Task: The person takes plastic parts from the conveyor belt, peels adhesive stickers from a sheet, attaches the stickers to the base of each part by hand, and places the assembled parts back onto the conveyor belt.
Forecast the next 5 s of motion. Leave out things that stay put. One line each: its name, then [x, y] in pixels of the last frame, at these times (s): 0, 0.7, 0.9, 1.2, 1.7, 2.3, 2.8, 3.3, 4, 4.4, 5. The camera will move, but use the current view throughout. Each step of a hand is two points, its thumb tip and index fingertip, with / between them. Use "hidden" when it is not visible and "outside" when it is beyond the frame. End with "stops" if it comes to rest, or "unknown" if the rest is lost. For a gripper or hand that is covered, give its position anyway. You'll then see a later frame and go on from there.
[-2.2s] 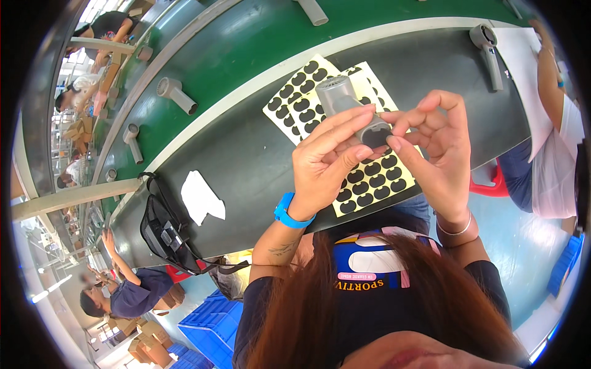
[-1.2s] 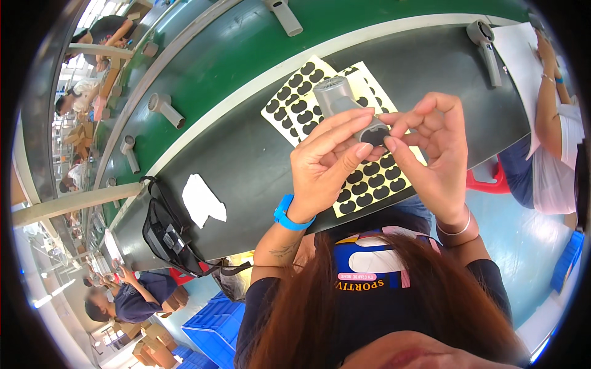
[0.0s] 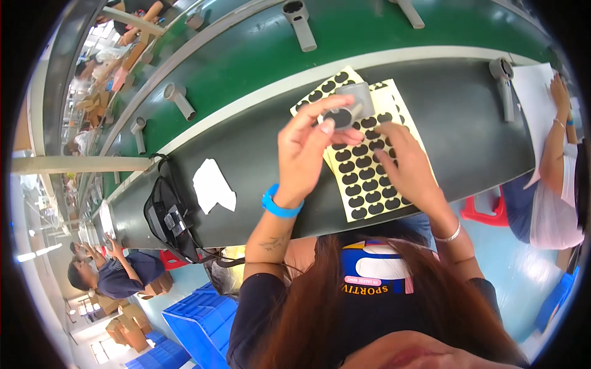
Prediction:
gray handheld fan: [351, 104] [315, 16] stops
gray handheld fan: [299, 24] [299, 24] [299, 24] [277, 28] [238, 59] [344, 82] [408, 122] [419, 124] stops
black oval sticker: hidden hidden hidden hidden hidden [365, 93] [420, 167] [437, 165] [435, 162] [434, 160] [437, 164]
yellow sheet of black stickers: [371, 157] [371, 157] [371, 157] [372, 155] [381, 153] [390, 152] stops
left hand: [332, 119]/[343, 99] [321, 36]/[319, 22] [285, 56]/[279, 43] [297, 48]/[277, 44] [255, 69]/[232, 48] [316, 136]/[297, 106] [388, 166]/[406, 136] [417, 175]/[432, 140] [416, 171]/[431, 142] [423, 171]/[435, 140] [422, 174]/[433, 145]
right hand: [382, 153]/[380, 132] [380, 157]/[375, 135] [388, 126]/[384, 114] [345, 112]/[349, 101] [339, 113]/[343, 103] [376, 95]/[379, 90] [429, 172]/[451, 142] [448, 167]/[468, 143] [446, 167]/[467, 139] [447, 165]/[465, 137] [451, 163]/[464, 139]

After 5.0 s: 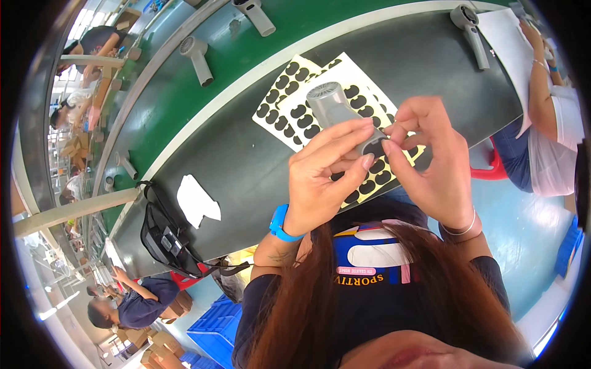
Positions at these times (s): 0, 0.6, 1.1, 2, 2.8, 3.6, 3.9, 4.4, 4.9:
gray handheld fan: [336, 112] [270, 122] outside [231, 20] stops
gray handheld fan: [255, 16] [255, 16] [255, 16] [230, 63] [322, 105] [322, 112] [324, 110] [329, 118] [333, 108]
black oval sticker: [375, 148] [258, 161] [285, 15] hidden hidden hidden hidden hidden hidden
black oval sticker: hidden hidden hidden [337, 90] [352, 133] [363, 149] [359, 150] [400, 138] [373, 144]
left hand: [364, 159]/[369, 128] [270, 162]/[267, 143] [298, 16]/[291, 7] [206, 62]/[179, 55] [342, 142]/[344, 131] [340, 149]/[350, 143] [348, 150]/[354, 140] [344, 147]/[332, 118] [365, 160]/[364, 121]
right hand: [391, 143]/[398, 116] [339, 102]/[337, 94] [324, 104]/[325, 96] [346, 93]/[345, 76] [370, 137]/[368, 124] [372, 157]/[376, 150] [368, 150]/[372, 144] [411, 137]/[438, 103] [388, 140]/[402, 105]

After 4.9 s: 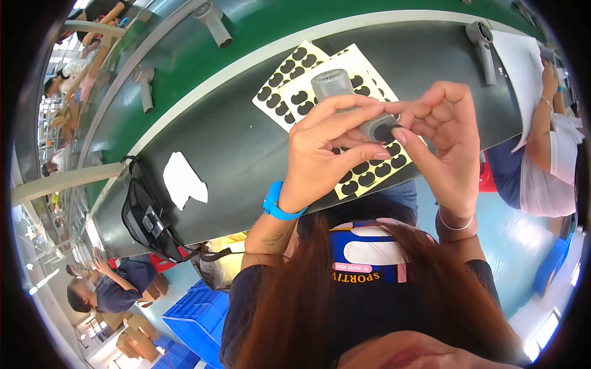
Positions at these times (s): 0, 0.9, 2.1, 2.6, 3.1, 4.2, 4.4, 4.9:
gray handheld fan: [342, 95] [356, 88] [379, 76] [395, 80] [386, 90] [245, 2] [243, 1] [192, 30]
black oval sticker: [387, 132] [388, 135] [386, 134] [387, 134] [372, 130] hidden hidden hidden
left hand: [373, 149]/[378, 108] [377, 147]/[386, 112] [375, 145]/[384, 114] [380, 150]/[385, 117] [367, 139]/[370, 110] [248, 20]/[250, 21] [268, 20]/[268, 17] [296, 125]/[284, 92]
right hand: [401, 130]/[421, 97] [402, 133]/[421, 96] [402, 133]/[420, 98] [405, 138]/[421, 106] [424, 126]/[427, 90] [371, 87]/[368, 73] [352, 92]/[348, 87] [306, 101]/[301, 90]

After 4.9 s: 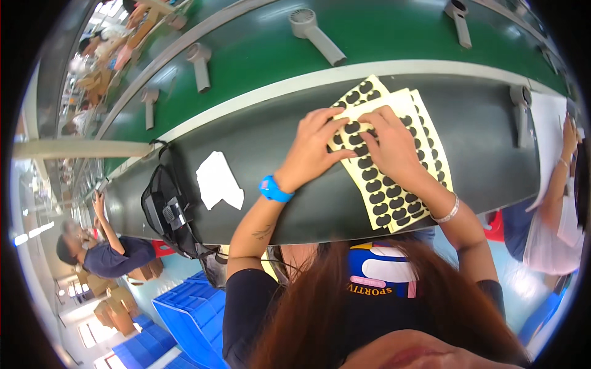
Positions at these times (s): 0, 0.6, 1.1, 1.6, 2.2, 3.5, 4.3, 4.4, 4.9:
gray handheld fan: [459, 22] [459, 22] [445, 19] [428, 117] [402, 150] [394, 152] [364, 154] [370, 152] [445, 130]
black oval sticker: hidden hidden [462, 28] [461, 62] [439, 160] [423, 171] [426, 136] [424, 134] hidden
left hand: [351, 154]/[347, 120] [355, 158]/[348, 120] [352, 162]/[348, 123] [370, 146]/[368, 98] [387, 168]/[394, 134] [392, 186]/[402, 154] [381, 176]/[379, 147] [389, 180]/[389, 152] [378, 175]/[379, 145]
right hand: [366, 134]/[364, 122] [365, 135]/[367, 133] [444, 40]/[465, 32] [434, 133]/[456, 104] [448, 164]/[461, 146] [433, 175]/[455, 144] [429, 175]/[444, 140] [425, 181]/[439, 143] [468, 134]/[479, 116]

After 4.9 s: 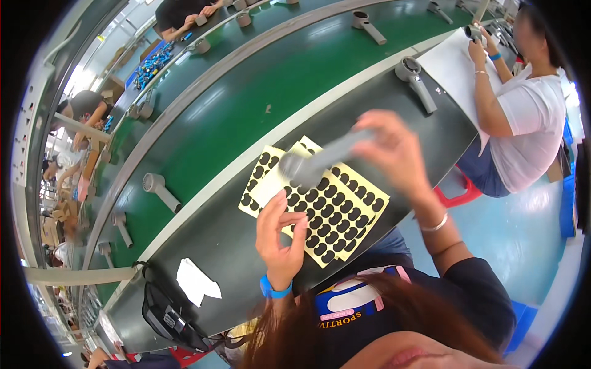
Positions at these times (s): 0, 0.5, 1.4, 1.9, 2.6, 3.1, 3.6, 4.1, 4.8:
gray handheld fan: [323, 159] [447, 57] [445, 66] [445, 66] [445, 66] hidden hidden hidden hidden
gray handheld fan: [416, 83] [416, 83] [333, 125] [293, 186] [284, 190] [283, 194] stops
black oval sticker: hidden hidden [355, 85] [302, 165] [329, 204] [312, 215] stops
left hand: [301, 220]/[284, 199] [305, 205]/[306, 194] [293, 207]/[289, 196] [301, 199]/[283, 178] [310, 208]/[294, 188] [308, 217]/[301, 196] [319, 229]/[306, 198] [317, 226]/[306, 199] [314, 222]/[308, 199]
right hand: [359, 144]/[360, 122] [454, 70]/[467, 64] [348, 134]/[362, 102] [310, 213]/[312, 167] [340, 202]/[340, 197] [322, 212]/[322, 187] [324, 209]/[329, 186] stops

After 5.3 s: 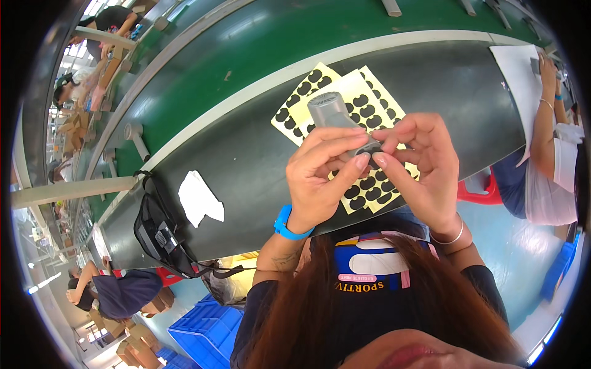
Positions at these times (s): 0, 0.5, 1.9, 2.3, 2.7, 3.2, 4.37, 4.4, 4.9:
gray handheld fan: [337, 117] [339, 121] [277, 20] stops
gray handheld fan: [392, 7] [392, 7] outside [306, 135] [331, 126] [320, 119] [325, 155] [315, 145] [319, 137]
black oval sticker: hidden hidden hidden hidden hidden [389, 107] [385, 160] [384, 160] [352, 162]
yellow sheet of black stickers: [351, 145] [351, 145] [351, 145] [351, 145] [367, 151] [358, 157] stops
left hand: [363, 158]/[364, 138] [366, 162]/[369, 144] [334, 137]/[336, 121] [324, 135]/[317, 122] [337, 112]/[346, 109] [320, 102]/[327, 91] [353, 158]/[331, 130] [350, 158]/[328, 133] [345, 169]/[340, 131]
right hand: [382, 156]/[396, 128] [383, 160]/[394, 129] [384, 4]/outside [363, 104]/[357, 86] [370, 104]/[370, 99] [400, 105]/[402, 102] [399, 158]/[415, 123] [397, 160]/[413, 124] [366, 161]/[380, 133]

